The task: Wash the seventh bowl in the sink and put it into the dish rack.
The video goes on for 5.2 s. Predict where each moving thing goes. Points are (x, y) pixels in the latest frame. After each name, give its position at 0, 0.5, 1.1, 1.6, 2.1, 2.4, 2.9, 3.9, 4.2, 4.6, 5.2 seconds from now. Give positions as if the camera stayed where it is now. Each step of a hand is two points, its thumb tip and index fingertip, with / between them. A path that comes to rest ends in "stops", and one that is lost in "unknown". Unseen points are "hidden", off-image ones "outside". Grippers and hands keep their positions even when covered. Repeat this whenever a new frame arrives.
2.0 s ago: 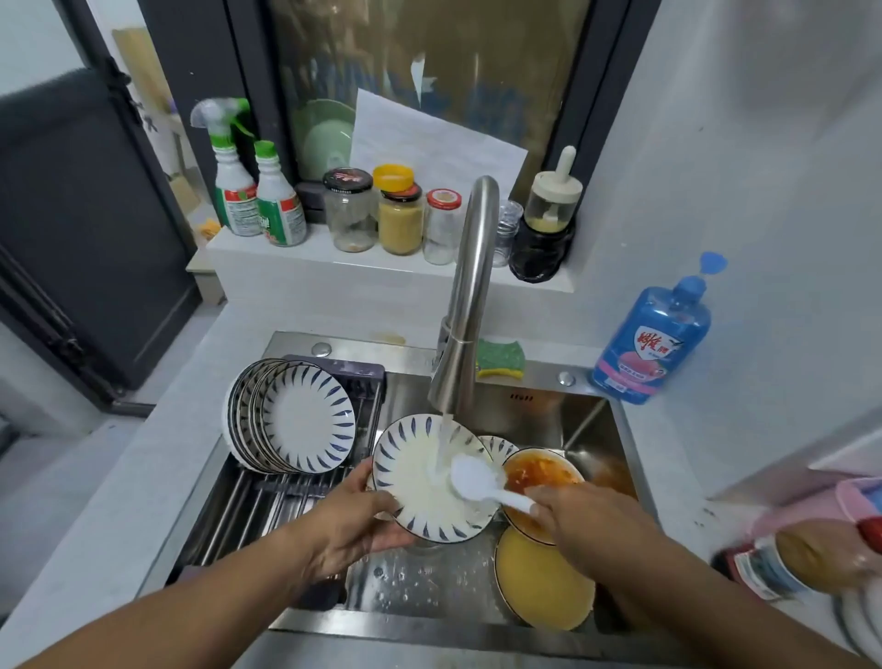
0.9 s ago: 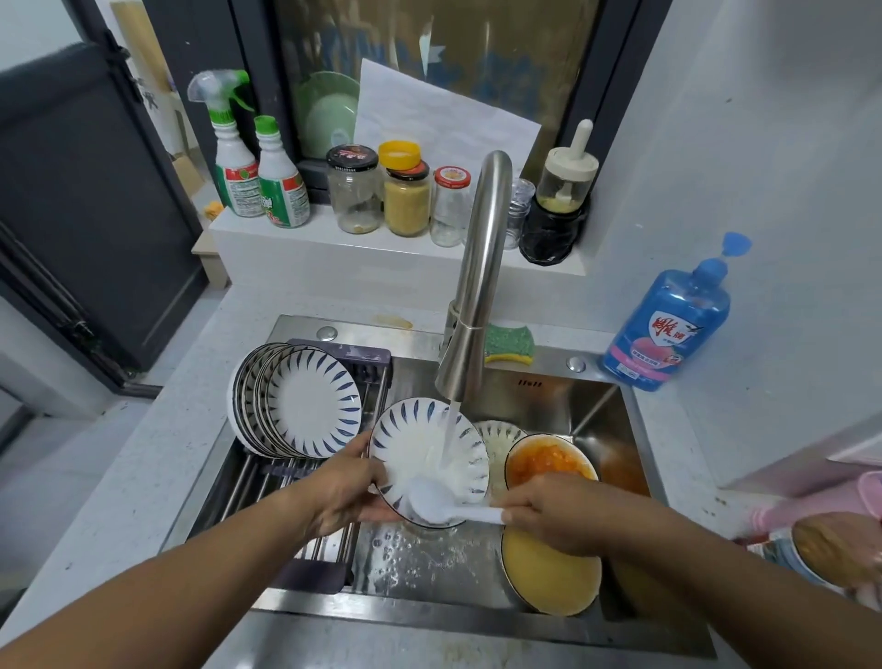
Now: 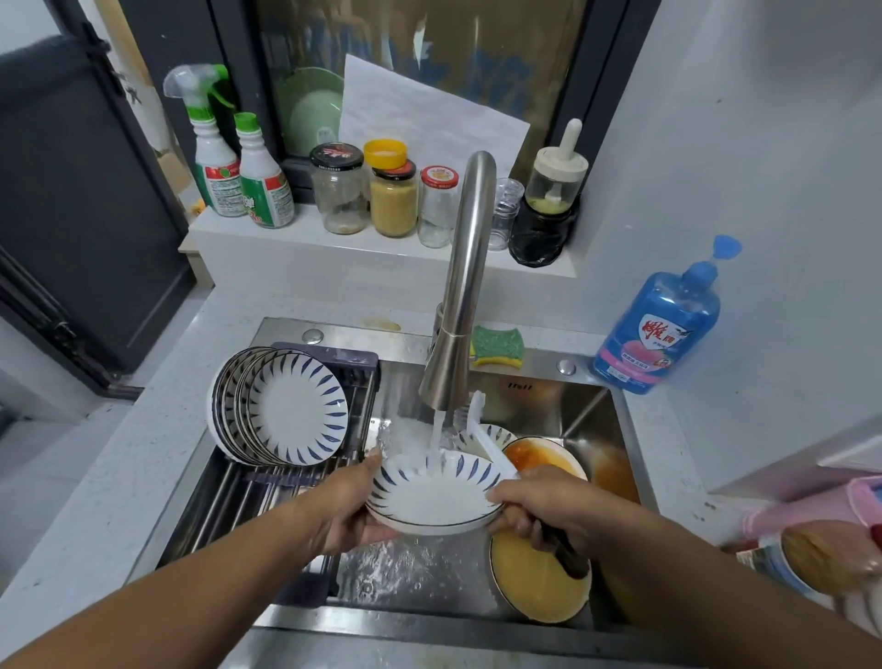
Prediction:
white bowl with blue petal pattern: (434, 494) (455, 491) (435, 482) (446, 470) (424, 442) (436, 462) (428, 482) (414, 435) (426, 447) (441, 465) (399, 441)
white dish brush with dark grip: (506, 466) (518, 443) (496, 439) (473, 449) (532, 480) (549, 440) (505, 431) (513, 469) (515, 438) (494, 406) (506, 483)
left hand: (384, 451)/(408, 485) (427, 521)/(441, 511) (437, 475)/(438, 451) (407, 439)/(442, 440) (395, 430)/(416, 431) (404, 455)/(424, 441) (421, 477)/(434, 463) (393, 427)/(410, 414) (395, 440)/(413, 424) (422, 458)/(440, 442) (371, 438)/(386, 432)
right hand: (493, 495)/(496, 507) (505, 473)/(501, 491) (502, 436)/(493, 434) (492, 450)/(479, 441) (544, 486)/(529, 467) (556, 435)/(552, 457) (516, 426)/(507, 428) (522, 470)/(511, 482) (526, 438)/(512, 418) (505, 400)/(488, 393) (517, 478)/(497, 462)

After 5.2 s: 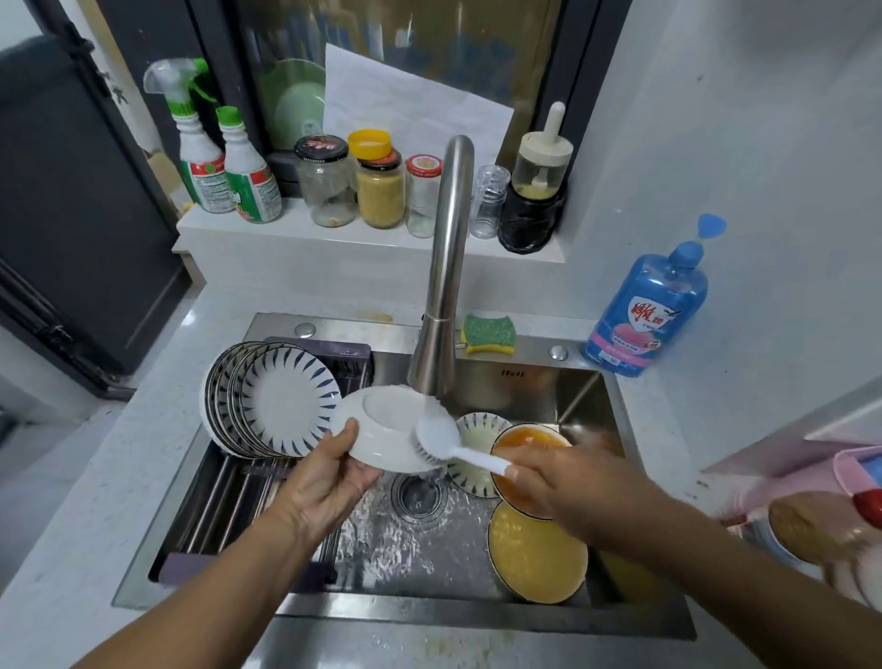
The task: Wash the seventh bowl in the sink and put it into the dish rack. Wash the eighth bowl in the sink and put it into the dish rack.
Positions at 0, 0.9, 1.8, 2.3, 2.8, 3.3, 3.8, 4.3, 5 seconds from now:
white bowl with blue petal pattern: (391, 429) (433, 442) (439, 440) (434, 430) (431, 444) (385, 451) (356, 429) (291, 385) (292, 400)
white dish brush with dark grip: (496, 465) (518, 427) (524, 422) (524, 404) (465, 462) (489, 478) (504, 488) (476, 487) (480, 478)
left hand: (363, 426)/(379, 420) (419, 465)/(418, 468) (394, 473)/(405, 455) (392, 475)/(406, 437) (393, 469)/(400, 451) (350, 416)/(349, 436) (334, 383)/(341, 382) (258, 337)/(254, 355) (242, 364)/(260, 333)
right hand: (506, 460)/(487, 445) (500, 425)/(509, 467) (500, 433)/(508, 452) (529, 411)/(525, 398) (474, 460)/(461, 448) (497, 467)/(496, 494) (506, 488)/(507, 494) (482, 489)/(480, 481) (484, 477)/(479, 463)

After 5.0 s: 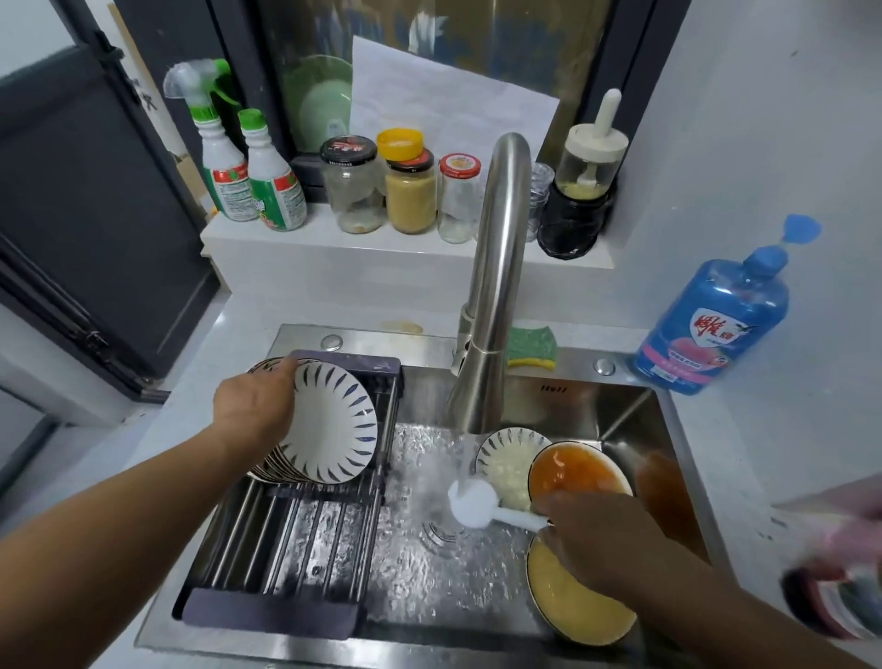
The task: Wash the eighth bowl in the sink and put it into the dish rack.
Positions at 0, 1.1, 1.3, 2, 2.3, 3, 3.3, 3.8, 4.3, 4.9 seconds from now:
white dish brush with dark grip: (529, 521) (624, 494) (661, 479) (777, 361) (779, 347) (757, 390) (696, 408) (660, 462) (618, 531) (583, 574)
plain white bowl with dark rim: (579, 483) (579, 483) (579, 483) (579, 483) (579, 483) (579, 483) (582, 500) (567, 503) (532, 531) (520, 538)
left hand: (272, 387)/(290, 354) (540, 470)/(545, 463) (572, 365)/(576, 351) (827, 225)/(815, 222) (827, 236)/(815, 228) (604, 388)/(602, 397) (549, 492)/(540, 502) (529, 501)/(521, 488) (515, 568)/(520, 530) (485, 601)/(494, 526)
right hand: (534, 521)/(527, 502) (623, 496)/(616, 495) (656, 484)/(642, 488) (784, 363)/(728, 384) (781, 345)/(727, 374) (769, 389)/(718, 422) (709, 413)/(669, 444) (675, 459)/(659, 490) (632, 534)/(612, 532) (617, 577)/(588, 561)

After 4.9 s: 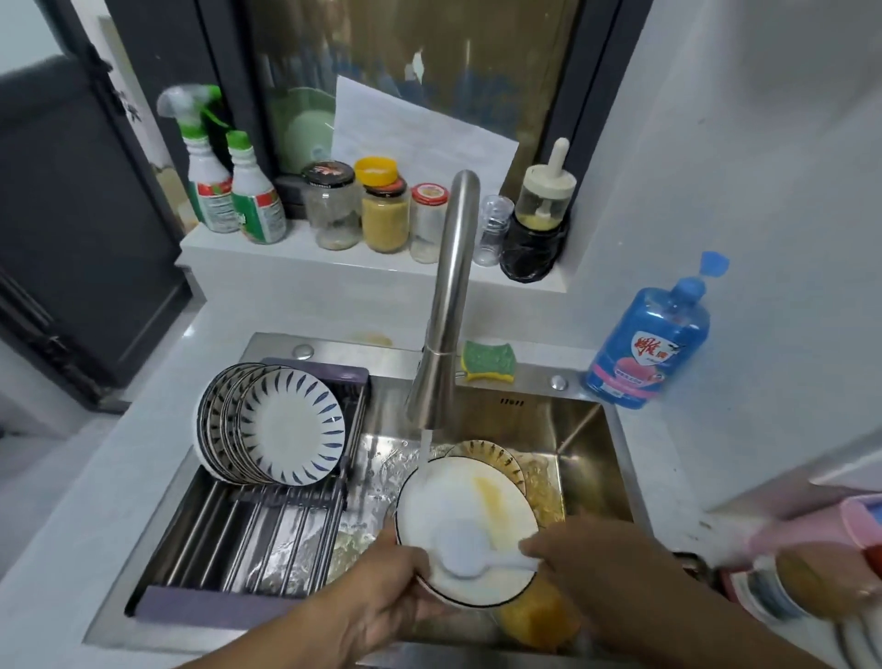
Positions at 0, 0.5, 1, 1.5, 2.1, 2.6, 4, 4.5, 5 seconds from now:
white dish brush with dark grip: (518, 560) (581, 525) (592, 540) (581, 540) (497, 521) (489, 486) (495, 460) (474, 467) (482, 507)
plain white bowl with dark rim: (466, 531) (489, 520) (494, 503) (482, 509) (458, 494) (456, 523) (418, 528) (422, 513) (398, 485)
left hand: (429, 589)/(443, 520) (451, 573)/(459, 507) (465, 562)/(473, 489) (461, 564)/(467, 503) (431, 563)/(436, 491) (412, 578)/(431, 513) (408, 531)/(411, 512) (422, 515)/(420, 482) (384, 478)/(391, 468)
right hand: (547, 560)/(524, 549) (592, 544)/(576, 534) (612, 565)/(592, 550) (598, 549)/(580, 543) (513, 526)/(484, 497) (511, 486)/(491, 479) (499, 459)/(494, 478) (481, 458)/(480, 461) (509, 541)/(484, 495)

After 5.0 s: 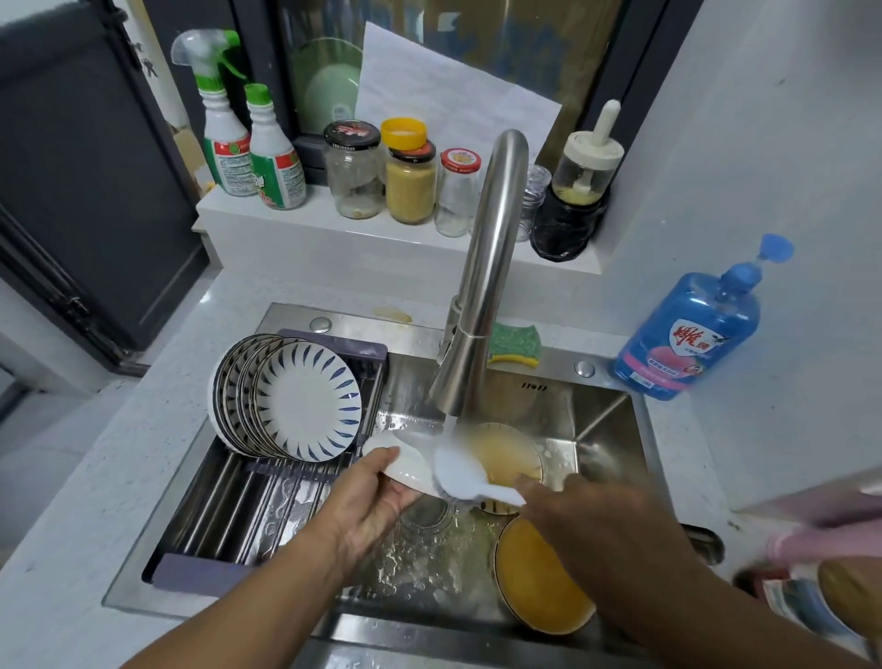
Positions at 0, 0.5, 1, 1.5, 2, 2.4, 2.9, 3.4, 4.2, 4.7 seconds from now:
white dish brush with dark grip: (510, 497) (550, 446) (506, 443) (502, 434) (484, 490) (548, 479) (498, 475) (486, 467) (532, 444) (561, 454)
plain white bowl with dark rim: (418, 465) (436, 466) (424, 494) (433, 486) (423, 469) (428, 458) (423, 477) (421, 484) (423, 441) (431, 451)
left hand: (405, 458)/(412, 448) (409, 485)/(427, 442) (413, 537)/(433, 490) (431, 516)/(442, 468) (413, 456)/(423, 449) (404, 464)/(411, 440) (408, 487)/(416, 447) (416, 506)/(421, 471) (387, 450)/(395, 428) (398, 462)/(407, 438)
right hand: (538, 534)/(513, 484) (555, 441)/(549, 442) (524, 441)/(505, 408) (513, 441)/(500, 406) (533, 539)/(515, 492) (559, 489)/(542, 451) (510, 486)/(496, 453) (497, 478)/(486, 442) (545, 447)/(528, 417) (573, 461)/(559, 434)

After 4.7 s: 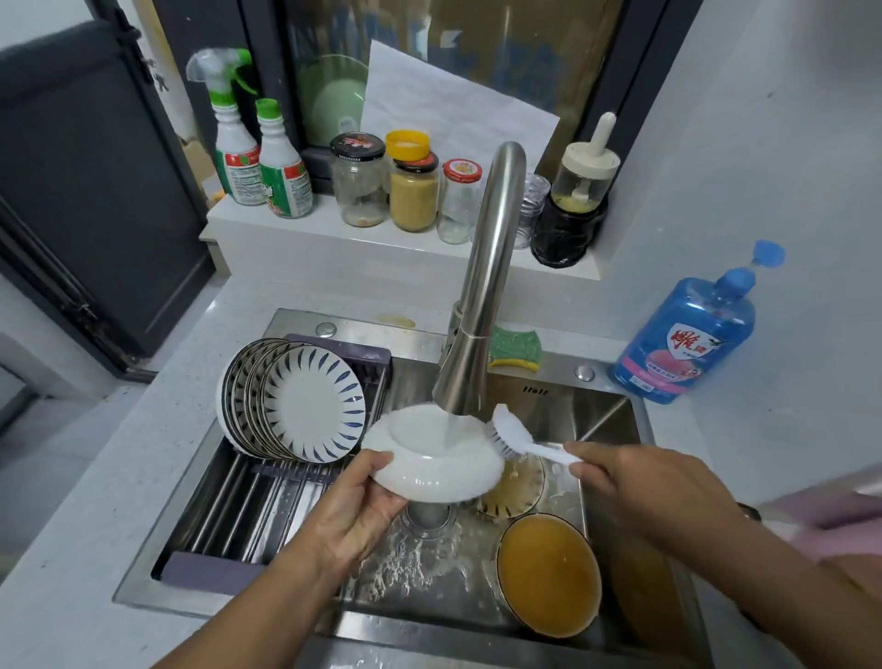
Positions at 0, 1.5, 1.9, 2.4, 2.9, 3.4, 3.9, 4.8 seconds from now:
white dish brush with dark grip: (560, 455) (542, 454) (524, 453) (527, 458) (481, 460) (514, 499) (477, 520) (555, 479)
plain white bowl with dark rim: (433, 452) (438, 466) (446, 469) (437, 460) (464, 478) (428, 452) (424, 467) (419, 432)
left hand: (401, 463)/(409, 441) (421, 488)/(416, 440) (436, 508)/(453, 498) (404, 505)/(408, 471) (440, 529)/(445, 479) (400, 447)/(410, 449) (382, 432)/(403, 446) (385, 449)/(409, 410)
right hand: (571, 462)/(558, 436) (529, 458)/(534, 490) (483, 474)/(488, 489) (496, 459)/(501, 466) (504, 465)/(490, 453) (532, 500)/(512, 486) (498, 523)/(473, 494) (563, 488)/(557, 477)

